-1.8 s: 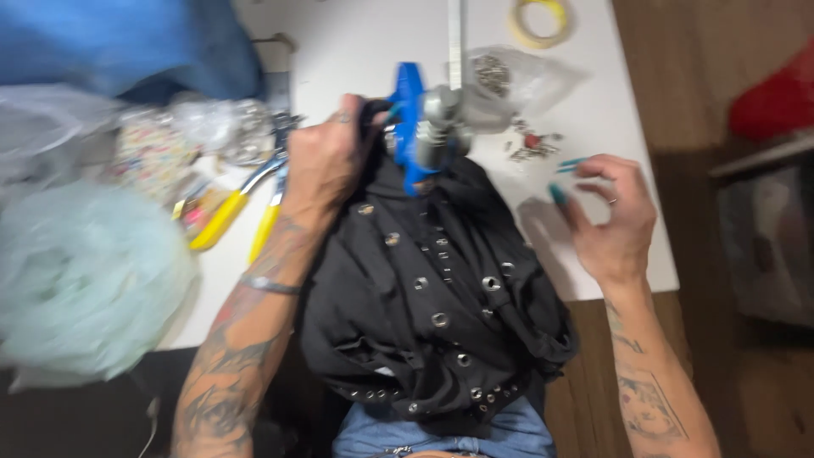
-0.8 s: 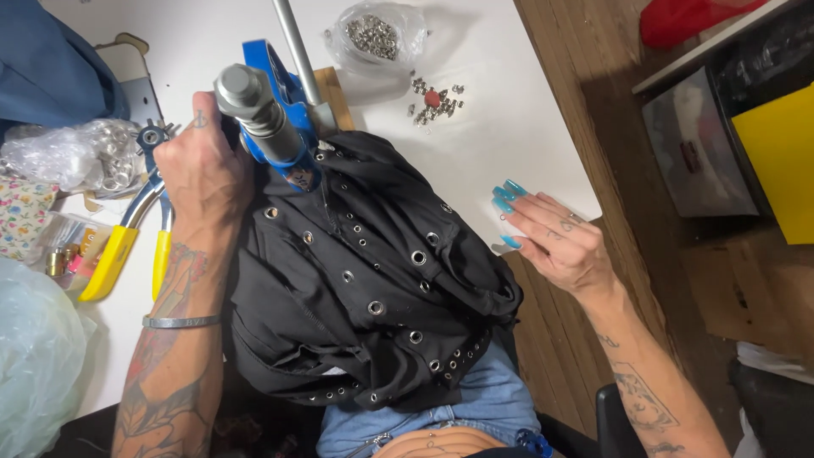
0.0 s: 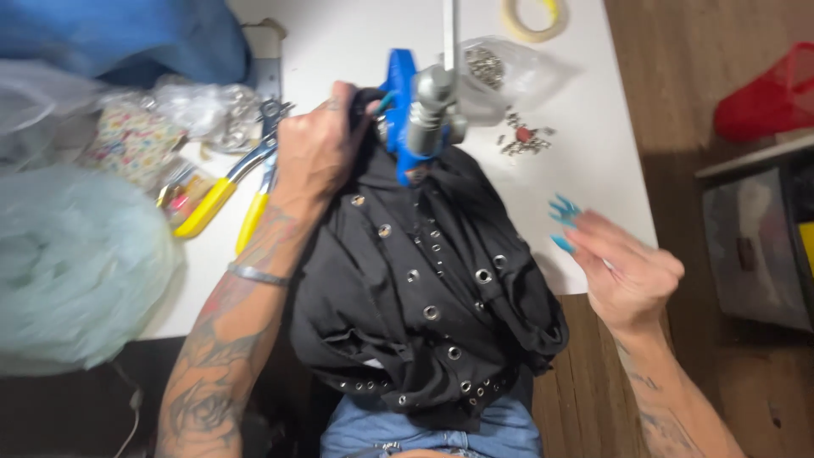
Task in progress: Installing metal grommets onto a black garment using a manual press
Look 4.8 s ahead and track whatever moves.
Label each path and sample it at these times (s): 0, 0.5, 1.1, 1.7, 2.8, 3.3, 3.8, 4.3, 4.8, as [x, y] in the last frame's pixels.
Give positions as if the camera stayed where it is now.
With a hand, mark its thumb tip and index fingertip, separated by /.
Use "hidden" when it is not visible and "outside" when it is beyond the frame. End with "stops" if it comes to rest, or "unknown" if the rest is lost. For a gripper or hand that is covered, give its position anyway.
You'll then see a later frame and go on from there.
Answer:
black garment with grommets: [426, 286] [407, 283] [406, 284] [408, 284] [410, 286] [402, 282] [412, 293] [418, 293] [423, 292]
metal press lever with blue grip: [450, 32] [450, 32] [450, 32] [450, 32] hidden [436, 263] outside outside outside
left hand: [375, 107]/[349, 103] [372, 108]/[344, 104] [373, 105]/[345, 102] [373, 105]/[346, 101] [368, 107]/[347, 101] [370, 111]/[342, 105] [370, 114]/[342, 106] [360, 72]/[343, 76] [369, 154]/[343, 159]
right hand: [565, 240]/[566, 234] [418, 185]/[413, 174] [404, 192]/[398, 172] [391, 191]/[392, 178] unknown

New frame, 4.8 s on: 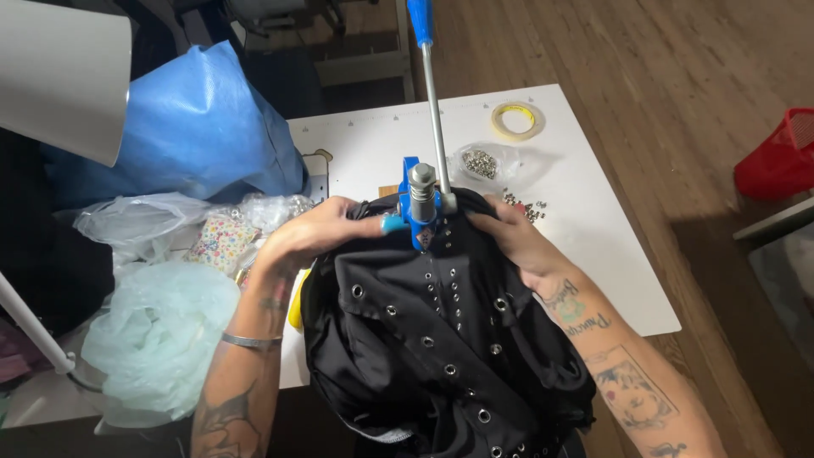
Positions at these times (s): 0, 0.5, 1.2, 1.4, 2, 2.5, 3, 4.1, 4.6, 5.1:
black garment with grommets: [439, 337] [446, 347] [445, 352] [444, 356] [450, 358] [497, 444] [488, 436] [474, 436] [471, 439] [476, 450]
small metal grommet: hidden hidden hidden hidden hidden hidden [522, 215] [432, 249] [402, 252] [416, 266]
left hand: [388, 228]/[371, 236] [402, 222]/[399, 224] [390, 221]/[391, 224] [391, 222]/[392, 224] [404, 257]/[404, 256] outside outside outside outside [467, 418]/[474, 402]
right hand: [455, 216]/[453, 207] [426, 250]/[432, 254] [411, 255]/[416, 256] [414, 254]/[420, 257] [452, 280]/[447, 276] [528, 271]/[540, 291] [539, 210]/[550, 214] [453, 255]/[461, 245] [424, 264]/[422, 238] [529, 426]/[491, 418]

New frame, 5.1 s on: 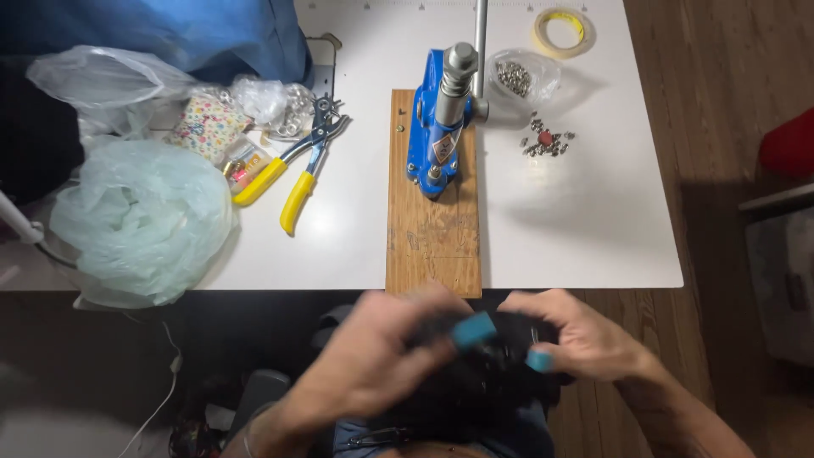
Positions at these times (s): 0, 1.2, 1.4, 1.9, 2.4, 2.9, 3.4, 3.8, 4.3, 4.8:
black garment with grommets: [471, 369] [440, 274] [441, 278] [438, 272] [436, 269] [432, 263] [436, 231] [439, 243] [428, 251] [428, 252]
left hand: [467, 338]/[476, 324] [357, 169]/[356, 184] [356, 174]/[354, 188] [361, 157]/[360, 167] [358, 151]/[359, 153] [353, 125]/[355, 128] [387, 48]/[372, 60] [395, 70]/[371, 65] [364, 143]/[360, 128] [377, 131]/[355, 126]
right hand: [534, 354]/[487, 340] [464, 138]/[461, 143] [460, 143]/[462, 150] [458, 139]/[458, 144] [458, 148]/[463, 133] [448, 140]/[454, 112] [466, 68]/[475, 60] [460, 164]/[450, 138] [460, 133]/[456, 113] [438, 141]/[448, 123]

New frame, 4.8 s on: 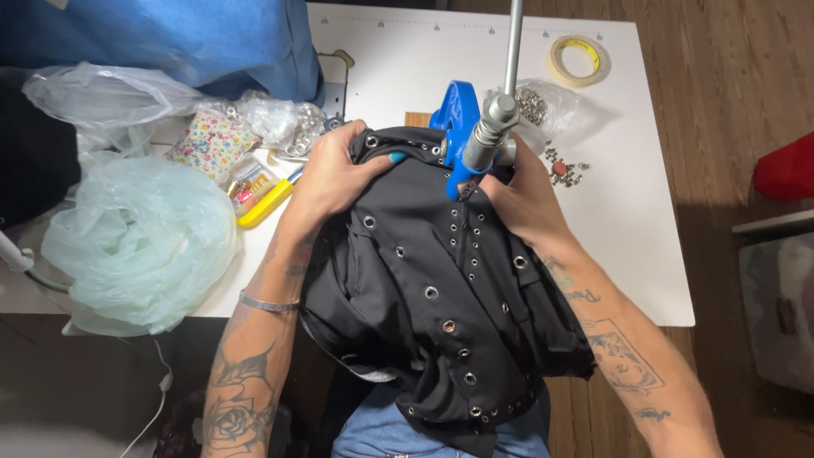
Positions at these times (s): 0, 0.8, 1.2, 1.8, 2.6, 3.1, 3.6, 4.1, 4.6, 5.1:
right hand: [461, 178]/[471, 159] [492, 201]/[529, 172] [461, 236]/[479, 235] [561, 228]/[574, 187] [570, 256]/[578, 212] [585, 279]/[589, 238] [623, 300]/[615, 271] [627, 323]/[633, 301] [626, 323]/[629, 309] [591, 253]/[587, 248]

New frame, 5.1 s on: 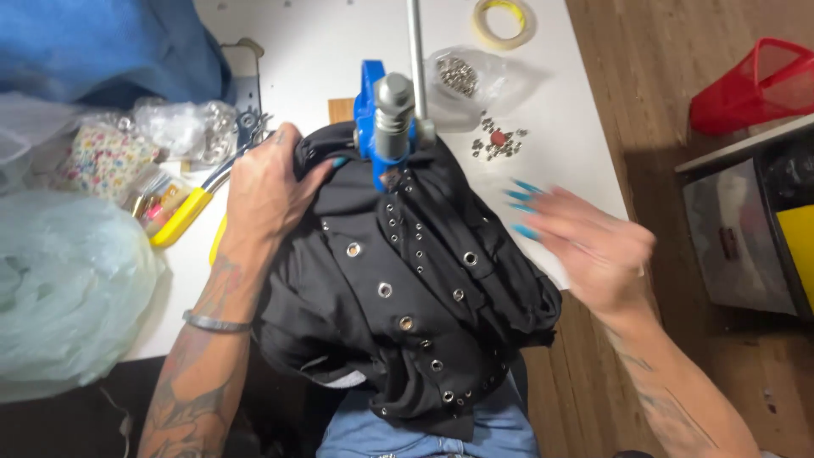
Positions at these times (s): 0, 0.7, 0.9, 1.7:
right hand: [530, 231]/[525, 227] [382, 198]/[380, 192] [379, 201]/[376, 193] [382, 198]/[370, 182]

